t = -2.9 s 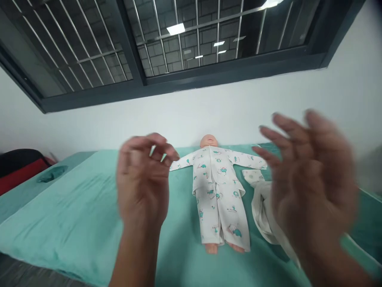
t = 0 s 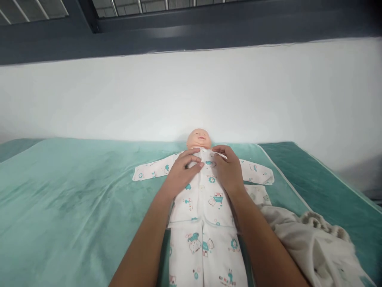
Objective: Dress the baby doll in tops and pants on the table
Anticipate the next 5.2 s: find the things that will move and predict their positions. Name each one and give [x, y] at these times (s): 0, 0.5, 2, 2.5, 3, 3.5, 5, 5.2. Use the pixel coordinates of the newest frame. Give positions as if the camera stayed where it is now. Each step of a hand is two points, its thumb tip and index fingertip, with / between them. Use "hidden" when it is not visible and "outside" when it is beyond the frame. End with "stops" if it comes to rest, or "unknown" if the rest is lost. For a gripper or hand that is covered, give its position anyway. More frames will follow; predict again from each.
left hand: [202, 164]/[203, 167] [198, 166]/[202, 166] [202, 166]/[205, 167] [203, 168]/[209, 172] [202, 185]/[202, 189] [202, 187]/[203, 191] [195, 189]/[199, 191] [195, 188]/[198, 191]
right hand: [216, 156]/[212, 151] [214, 164]/[210, 160] [210, 168]/[205, 170] [214, 164]/[211, 171] [208, 181]/[207, 189] [207, 184]/[204, 188] [205, 189]/[204, 192] [204, 188]/[204, 191]

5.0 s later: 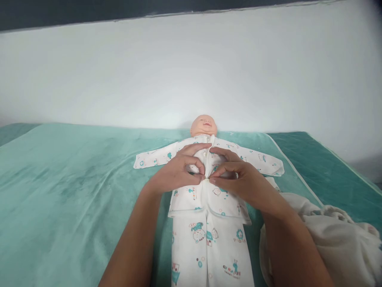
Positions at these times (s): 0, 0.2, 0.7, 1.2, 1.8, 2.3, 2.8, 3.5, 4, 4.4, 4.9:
white printed baby top: [207, 174] [207, 174] [207, 174] [208, 174] [208, 170] [216, 174] [206, 171] [205, 172] [209, 171] [203, 172] [197, 172]
left hand: [200, 179]/[204, 181] [200, 178]/[204, 181] [206, 177]/[206, 181] [209, 181]/[208, 178] [190, 159]/[184, 163] [191, 150]/[186, 151] [151, 159]/[156, 153] [180, 149]/[186, 142] [167, 150]/[175, 142] [168, 146]/[170, 143] [164, 149]/[167, 153]
right hand: [211, 179]/[210, 182] [210, 178]/[209, 181] [210, 178]/[209, 181] [211, 173]/[213, 186] [233, 154]/[232, 162] [212, 164]/[217, 167] [249, 165]/[248, 174] [224, 147]/[221, 140] [236, 144]/[230, 145] [180, 148]/[177, 144] [177, 159]/[174, 154]

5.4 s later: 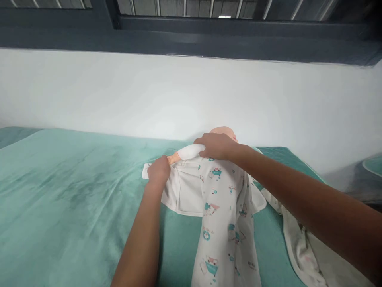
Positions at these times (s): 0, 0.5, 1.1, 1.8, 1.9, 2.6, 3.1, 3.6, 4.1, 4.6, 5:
baby doll: [224, 190] [218, 193] [214, 191] [214, 191] [214, 191] [212, 192] [208, 191] [206, 191] [202, 188] [202, 191] [205, 194]
white printed baby top: [190, 183] [186, 189] [209, 182] [211, 177] [211, 176] [240, 185] [239, 185] [240, 185] [233, 182] [236, 184] [237, 185]
left hand: [166, 163]/[168, 165] [180, 165]/[179, 159] [176, 163]/[176, 158] [227, 161]/[231, 160] [232, 162]/[234, 161] [238, 164]/[236, 162] [229, 166]/[229, 164] [228, 165]/[232, 164] [220, 155]/[225, 154] [226, 157]/[231, 155] [234, 165]/[235, 160]
right hand: [203, 153]/[198, 150] [187, 161]/[186, 160] [233, 163]/[229, 156] [240, 159]/[237, 159] [240, 159]/[238, 159] [242, 160]/[239, 162] [246, 161]/[241, 164] [245, 157]/[241, 164] [250, 156]/[245, 159] [255, 158]/[250, 154] [249, 154]/[243, 154]

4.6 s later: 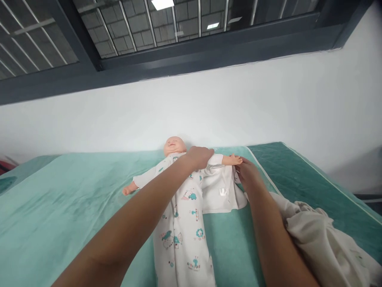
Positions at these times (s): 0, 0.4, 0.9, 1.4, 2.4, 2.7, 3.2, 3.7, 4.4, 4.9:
white printed baby top: [220, 189] [220, 190] [190, 189] stops
white printed baby pants: [181, 226] [181, 226] [177, 217] [171, 221] [174, 245] [177, 257] [177, 269] [175, 269] [180, 260] [177, 271]
left hand: [203, 164]/[209, 160] [213, 170]/[216, 164] [170, 164]/[172, 162] [180, 171]/[177, 172] [175, 171]/[172, 172] [171, 192]/[166, 198] [172, 216]/[166, 211] [170, 208]/[167, 208] [175, 233]/[171, 227] [171, 230]/[167, 229]
right hand: [234, 161]/[231, 157] [226, 158]/[224, 158] [199, 168]/[199, 160] [184, 177]/[186, 165] [194, 193]/[205, 196] [195, 193]/[205, 197] [196, 199]/[205, 202] [194, 221]/[203, 211] [199, 202]/[207, 207] [195, 248]/[207, 254]

